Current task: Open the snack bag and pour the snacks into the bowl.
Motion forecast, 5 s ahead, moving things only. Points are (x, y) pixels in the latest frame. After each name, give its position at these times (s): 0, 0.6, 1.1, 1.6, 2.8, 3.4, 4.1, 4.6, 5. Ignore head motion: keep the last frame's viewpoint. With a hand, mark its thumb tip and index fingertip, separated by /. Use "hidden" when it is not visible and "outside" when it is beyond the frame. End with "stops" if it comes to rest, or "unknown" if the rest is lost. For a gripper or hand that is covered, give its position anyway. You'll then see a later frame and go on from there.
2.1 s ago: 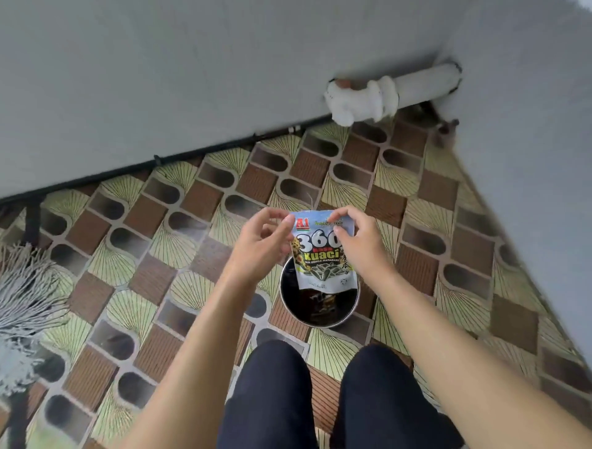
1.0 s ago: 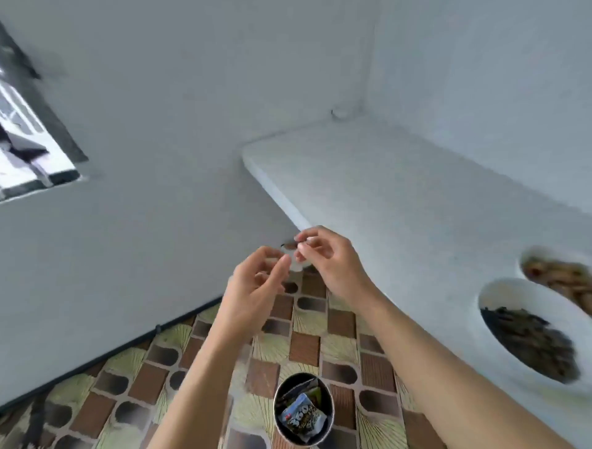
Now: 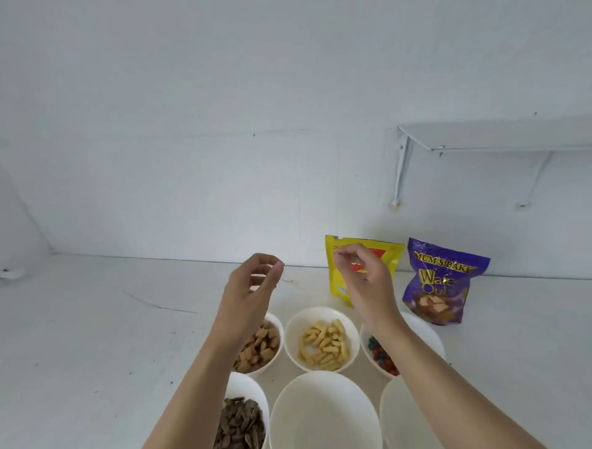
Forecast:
yellow Nabati snack bag: (359, 269) (359, 269) (355, 259) (312, 234) (82, 348) (96, 358) (92, 366) (83, 367) (77, 372)
left hand: (280, 262)/(283, 269) (340, 242)/(342, 244) (339, 244)/(344, 241) (289, 219)/(292, 211) (33, 335)/(32, 328) (47, 345)/(52, 340) (43, 344)/(39, 339) (36, 349)/(24, 341) (27, 353)/(12, 350)
right hand: (337, 257)/(334, 257) (384, 251)/(384, 251) (382, 250)/(376, 244) (343, 221)/(340, 212) (112, 317)/(97, 302) (111, 322)/(103, 309) (91, 322)/(83, 311) (33, 343)/(25, 335) (30, 347)/(21, 340)

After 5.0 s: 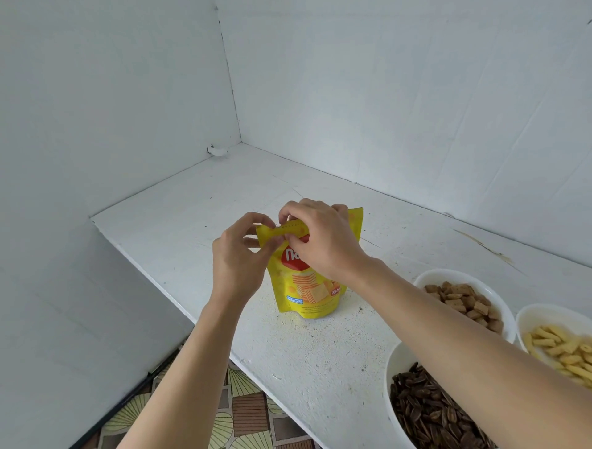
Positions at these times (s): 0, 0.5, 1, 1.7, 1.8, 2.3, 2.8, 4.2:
yellow Nabati snack bag: (308, 268) (310, 270) (311, 271) (312, 275) (315, 274) (318, 270) (318, 276) (402, 234)
left hand: (281, 236)/(272, 228) (283, 240)/(272, 232) (284, 237)/(279, 233) (305, 221)/(308, 229) (310, 219)/(312, 231) (291, 212)/(292, 220) (277, 219)/(303, 218) (358, 226)/(348, 207)
right hand: (285, 232)/(281, 222) (298, 233)/(281, 226) (289, 234)/(281, 223) (313, 236)/(312, 226) (313, 235)/(312, 225) (330, 253)/(335, 253) (333, 247)/(342, 253) (429, 189)/(432, 178)

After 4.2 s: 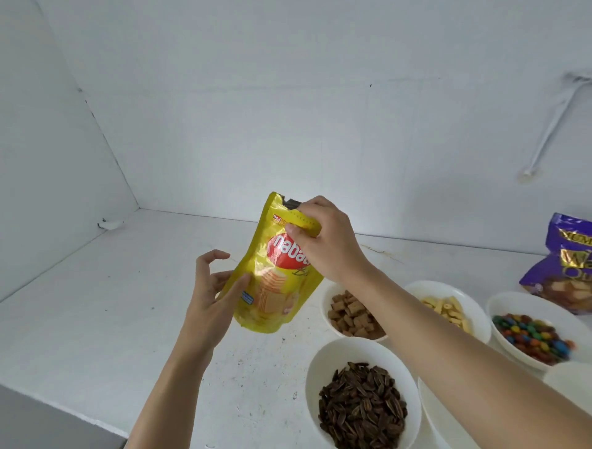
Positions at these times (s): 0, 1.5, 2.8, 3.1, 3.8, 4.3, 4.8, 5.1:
yellow Nabati snack bag: (279, 265) (481, 330) (480, 345) (498, 323) (483, 363) (527, 321) (492, 368) (513, 336)
left hand: (244, 268)/(231, 254) (432, 318)/(427, 296) (453, 297)/(444, 282) (489, 277)/(469, 251) (479, 329)/(494, 315) (540, 264)/(539, 234) (468, 312)/(454, 292) (497, 278)/(481, 255)
right hand: (287, 223)/(289, 214) (539, 273)/(529, 283) (546, 294)/(523, 305) (567, 279)/(535, 285) (520, 335)/(500, 329) (576, 290)/(549, 288) (545, 328)/(556, 302) (559, 311)/(575, 281)

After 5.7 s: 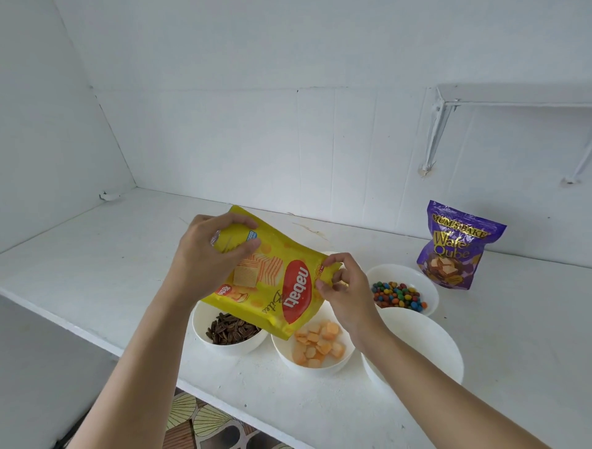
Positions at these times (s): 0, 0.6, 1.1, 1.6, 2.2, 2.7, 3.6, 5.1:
yellow Nabati snack bag: (268, 276) (265, 214) (273, 242) (276, 240) (270, 261) (269, 278) (289, 224) (300, 216)
left hand: (260, 236)/(258, 223) (262, 167)/(262, 148) (282, 201)/(281, 170) (280, 215)/(290, 177) (249, 233)/(258, 222) (244, 261)/(243, 242) (248, 239)/(235, 215) (305, 266)/(301, 238)
right hand: (315, 279)/(320, 267) (320, 234)/(327, 222) (323, 258)/(329, 247) (330, 253)/(335, 242) (314, 264)/(335, 248) (289, 312)/(309, 259) (319, 241)/(340, 228) (307, 263)/(331, 241)

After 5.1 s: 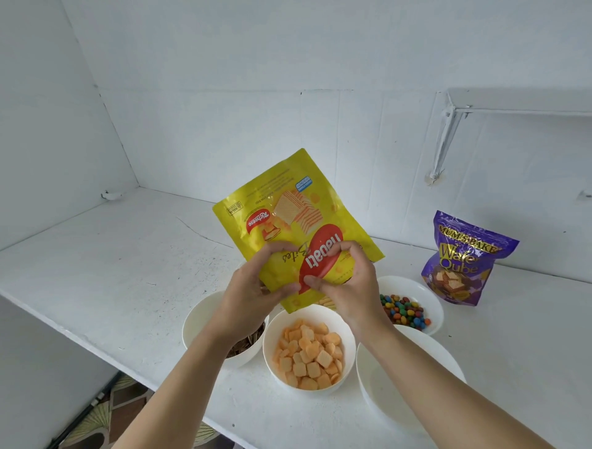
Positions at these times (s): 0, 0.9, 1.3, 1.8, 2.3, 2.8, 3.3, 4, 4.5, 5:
yellow Nabati snack bag: (296, 227) (275, 229) (285, 232) (307, 212) (294, 249) (235, 240) (24, 253) outside outside outside
left hand: (299, 281)/(296, 251) (263, 268)/(270, 243) (285, 253)/(279, 229) (290, 255)/(299, 246) (273, 272)/(267, 264) (196, 259)/(205, 251) outside outside outside outside
right hand: (302, 278)/(328, 255) (321, 257)/(327, 250) (314, 274)/(323, 265) (330, 258)/(344, 251) (323, 267)/(334, 253) (285, 238)/(288, 237) (141, 259)/(135, 225) outside (23, 404)/(8, 394) (80, 441)/(72, 432)

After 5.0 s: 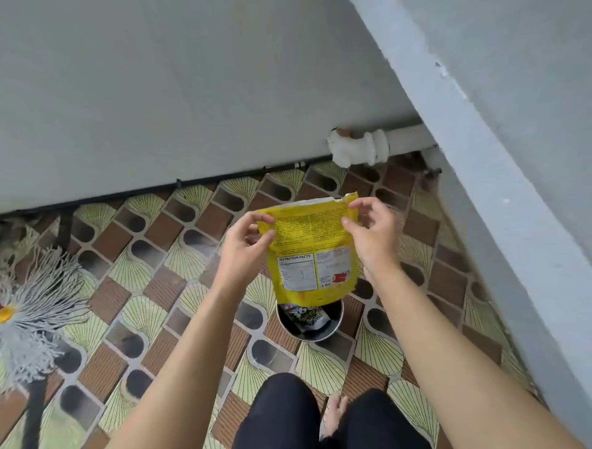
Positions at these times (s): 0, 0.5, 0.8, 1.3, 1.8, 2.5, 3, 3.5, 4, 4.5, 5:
yellow Nabati snack bag: (311, 251) (309, 294) (313, 300) (313, 300) hidden hidden hidden hidden hidden hidden hidden
left hand: (273, 232)/(276, 226) (287, 283)/(290, 281) (287, 277)/(293, 273) (381, 58)/(389, 40) unknown
right hand: (344, 222)/(349, 209) (331, 279)/(332, 270) (335, 274)/(333, 268) (499, 48)/(488, 28) unknown

